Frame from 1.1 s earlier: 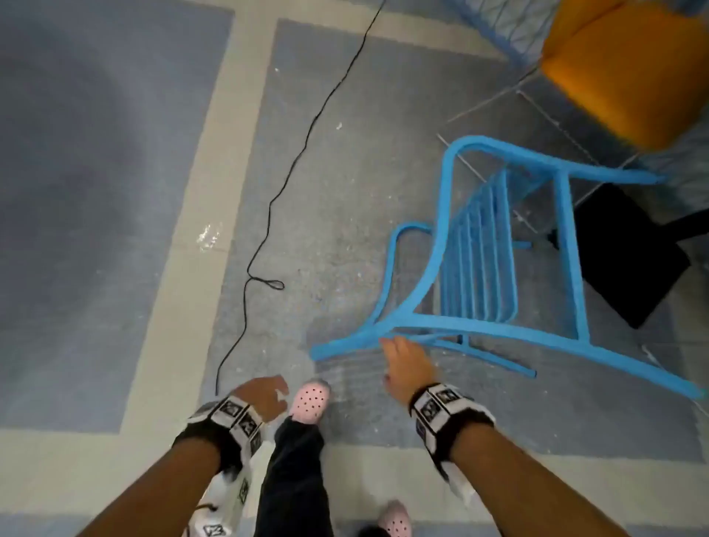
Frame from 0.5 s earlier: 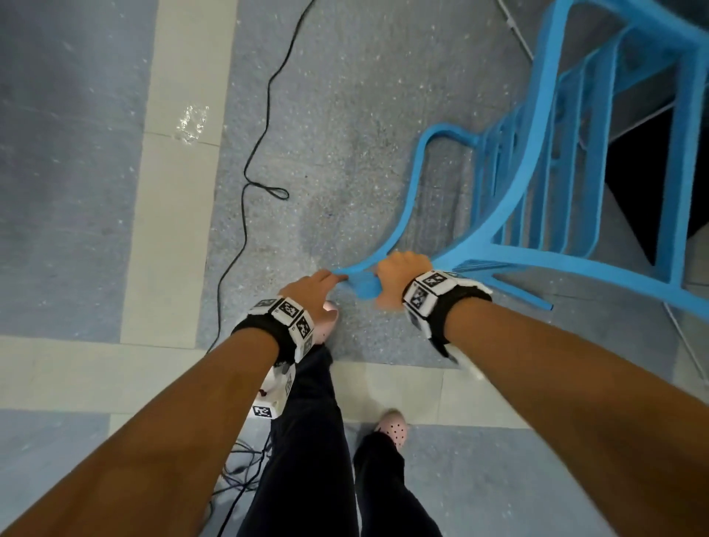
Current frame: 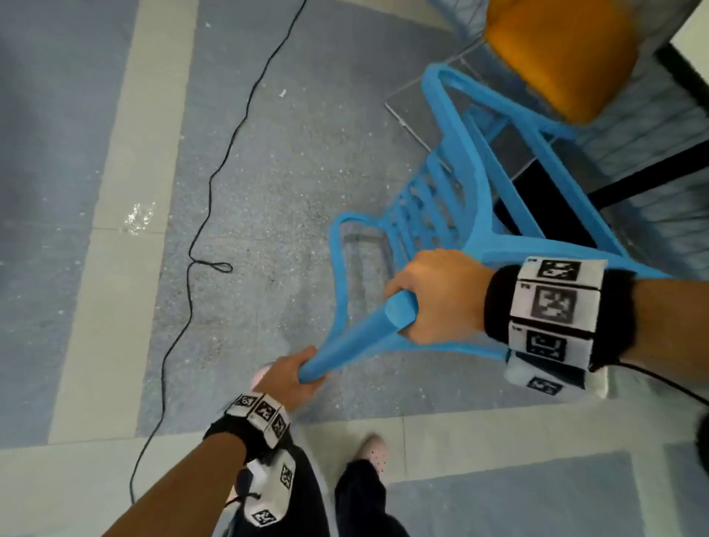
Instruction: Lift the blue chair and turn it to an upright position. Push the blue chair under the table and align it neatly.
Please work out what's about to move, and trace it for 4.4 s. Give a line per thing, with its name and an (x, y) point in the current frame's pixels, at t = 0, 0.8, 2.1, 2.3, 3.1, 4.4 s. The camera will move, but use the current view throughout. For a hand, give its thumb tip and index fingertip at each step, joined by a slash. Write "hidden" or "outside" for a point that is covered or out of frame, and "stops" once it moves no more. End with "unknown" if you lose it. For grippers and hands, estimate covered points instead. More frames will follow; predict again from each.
blue slatted armchair: (443, 227) (651, 360) outside outside outside outside
left hand: (333, 374)/(327, 359) (613, 497)/(548, 442) outside outside outside outside/(688, 306)
right hand: (393, 320)/(395, 322) outside outside outside outside outside

